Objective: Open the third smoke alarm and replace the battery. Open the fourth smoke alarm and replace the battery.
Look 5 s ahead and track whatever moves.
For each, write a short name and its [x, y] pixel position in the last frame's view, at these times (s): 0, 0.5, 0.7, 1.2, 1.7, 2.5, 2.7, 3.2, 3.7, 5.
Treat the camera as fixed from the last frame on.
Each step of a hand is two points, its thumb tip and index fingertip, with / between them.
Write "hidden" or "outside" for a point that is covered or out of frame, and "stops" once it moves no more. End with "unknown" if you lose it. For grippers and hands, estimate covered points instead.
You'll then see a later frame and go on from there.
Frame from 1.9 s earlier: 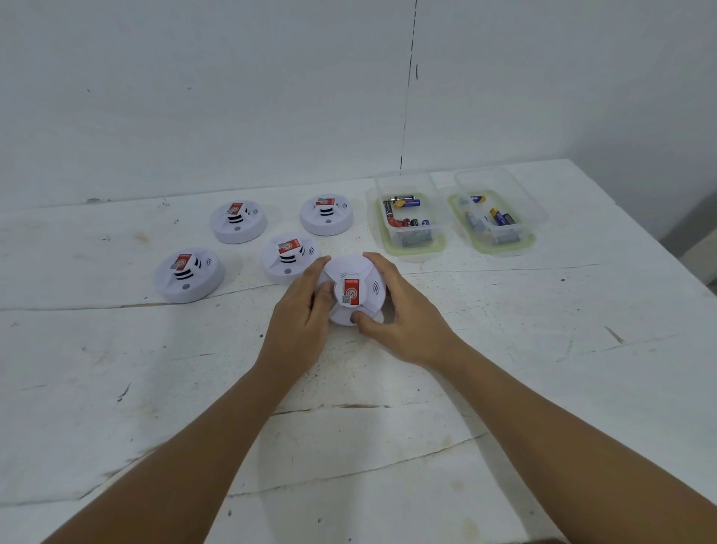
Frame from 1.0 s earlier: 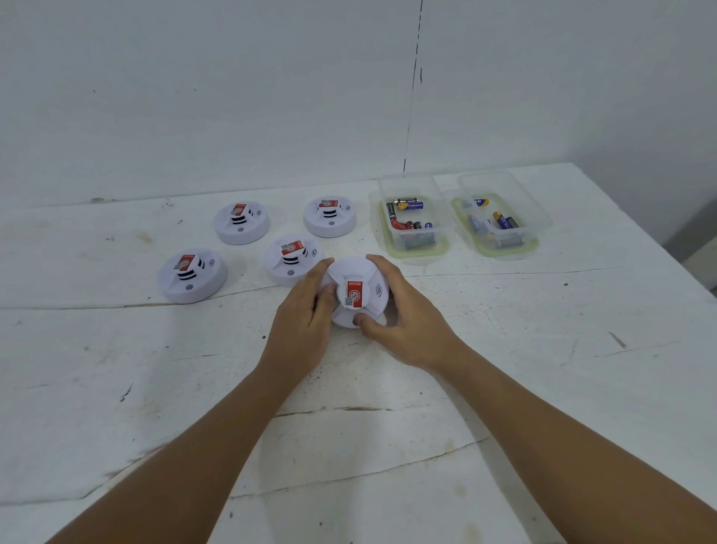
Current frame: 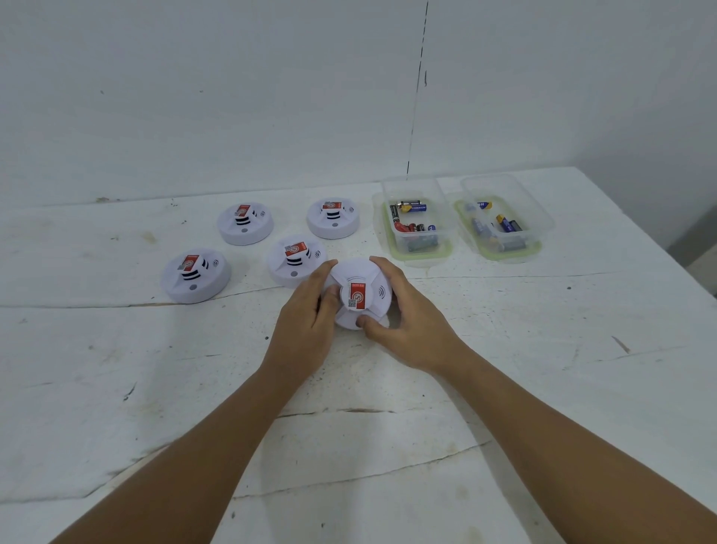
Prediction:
white round smoke alarm: [358, 293] [358, 293] [358, 293] [359, 293] [359, 293] [358, 293] [358, 294] [359, 294] [321, 285] [153, 236]
left hand: [330, 285]/[332, 261] [329, 285]/[332, 261] [330, 284]/[333, 260] [329, 284]/[332, 260] [329, 285]/[332, 260] [330, 284]/[331, 260] [330, 284]/[331, 260] [331, 284]/[332, 260] [293, 272]/[298, 250] [127, 221]/[132, 227]
right hand: [360, 321]/[369, 261] [378, 309]/[372, 257] [377, 308]/[372, 256] [375, 310]/[372, 257] [375, 309]/[373, 257] [373, 308]/[372, 256] [373, 309]/[372, 257] [375, 309]/[372, 257] [346, 288]/[344, 247] [218, 229]/[217, 211]

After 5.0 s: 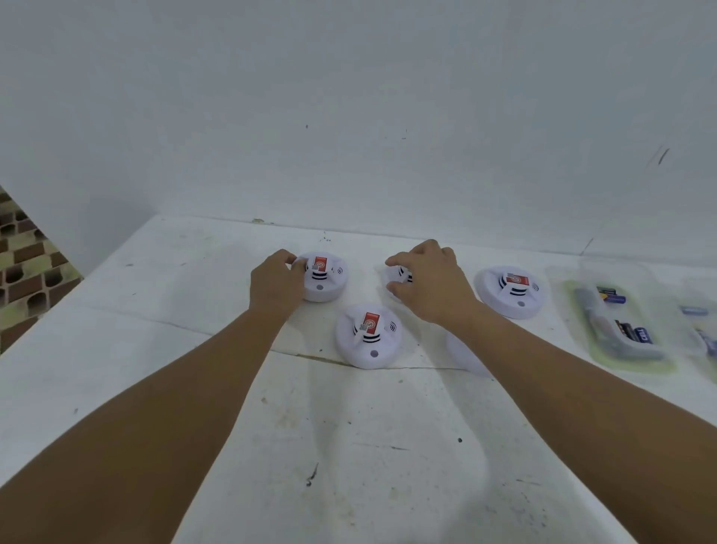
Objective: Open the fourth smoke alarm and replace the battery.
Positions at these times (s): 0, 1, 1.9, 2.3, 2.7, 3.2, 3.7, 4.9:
white round smoke alarm: [408, 280] [468, 265] [610, 392] [595, 380] [575, 383] [560, 385] [563, 387] [565, 381]
white mounting plate: hidden [495, 281] [688, 413] [673, 401] [642, 403] [625, 406] [634, 410] [638, 404]
left hand: [299, 256]/[296, 260] [462, 273]/[450, 231] [606, 345]/[643, 359] [575, 324]/[598, 339] [552, 328]/[573, 342] [547, 330]/[566, 341] [560, 327]/[577, 343] [562, 328]/[582, 333]
right hand: [392, 284]/[389, 261] [488, 239]/[470, 230] [637, 350]/[596, 358] [612, 402]/[612, 345] [593, 404]/[592, 350] [574, 405]/[581, 354] [574, 407]/[586, 357] [569, 398]/[576, 348]

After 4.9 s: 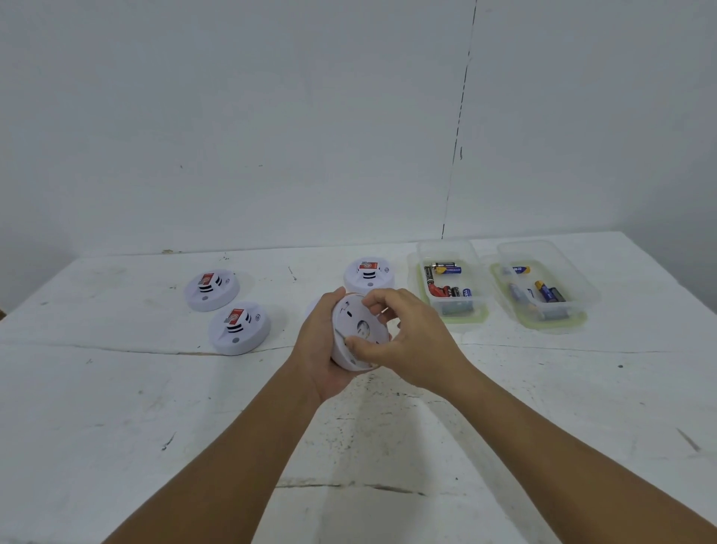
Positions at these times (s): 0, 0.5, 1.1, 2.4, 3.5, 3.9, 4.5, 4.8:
white round smoke alarm: [360, 332] [356, 332] [355, 338] [333, 350] [337, 356] [329, 358] [324, 362] [325, 356]
white mounting plate: [362, 330] [360, 331] [370, 336] [389, 384] stops
black AA battery: hidden hidden hidden [332, 340] [334, 349] [387, 342] [353, 358] [350, 352]
black AA battery: hidden hidden hidden [326, 335] [331, 344] [314, 341] stops
left hand: [352, 291]/[377, 294] [355, 292]/[378, 296] [355, 296]/[381, 302] [322, 308]/[343, 311] [337, 314]/[352, 322] [314, 317]/[346, 321] [312, 318]/[339, 319] [310, 311]/[340, 313]
right hand: [349, 341]/[363, 305] [346, 347]/[359, 305] [355, 362]/[367, 311] [331, 350]/[339, 331] [339, 333]/[351, 332] [383, 322]/[375, 320] [311, 356]/[313, 330] [309, 352]/[316, 323]

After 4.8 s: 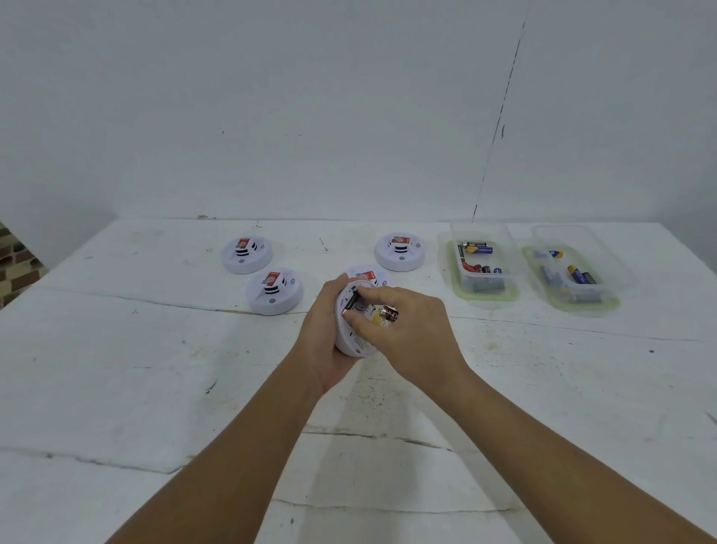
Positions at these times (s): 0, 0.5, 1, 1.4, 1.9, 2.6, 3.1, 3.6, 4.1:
white round smoke alarm: [361, 319] [365, 323] [368, 318] [363, 319] [365, 317] [423, 290] [505, 278] [508, 267] [482, 262]
black AA battery: [389, 314] [392, 311] [398, 308] [398, 312] [392, 308] [492, 276] [612, 243] [587, 275] hidden
black AA battery: [352, 303] [357, 308] [360, 303] [357, 307] [405, 299] [470, 289] [584, 262] [576, 272] hidden
left hand: [350, 274]/[376, 279] [354, 278]/[379, 285] [356, 272]/[379, 280] [353, 275]/[378, 284] [353, 275]/[378, 286] [424, 247]/[438, 258] [513, 229]/[518, 245] [511, 221]/[519, 234] [480, 221]/[497, 234]
right hand: [351, 310]/[357, 285] [358, 318]/[360, 303] [362, 312]/[363, 293] [359, 312]/[362, 294] [363, 304]/[362, 286] [474, 262]/[463, 267] [590, 235]/[585, 240] [590, 243]/[588, 256] [591, 237]/[575, 237]

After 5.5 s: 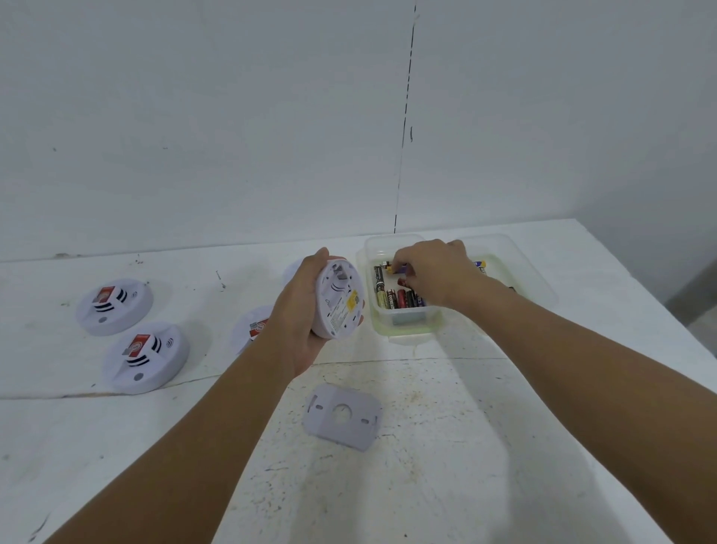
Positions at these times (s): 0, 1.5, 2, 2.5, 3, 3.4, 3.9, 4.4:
white round smoke alarm: [337, 298] [330, 300] [320, 303] [305, 338] [247, 387] [225, 385] [231, 373] [246, 361]
black and silver AA battery: [380, 276] [383, 270] [392, 238] [318, 302] [234, 376] [206, 383] [221, 368] [233, 359]
left hand: [325, 253]/[344, 265] [317, 255]/[338, 264] [304, 257]/[333, 270] [277, 290]/[319, 291] [215, 335]/[259, 340] [189, 331]/[241, 334] [203, 318]/[250, 326] [222, 310]/[263, 316]
right hand: [411, 269]/[395, 268] [384, 270]/[380, 262] [385, 244]/[381, 239] [325, 298]/[324, 282] [243, 371]/[242, 341] [210, 378]/[220, 351] [219, 366]/[236, 339] [242, 358]/[244, 340]

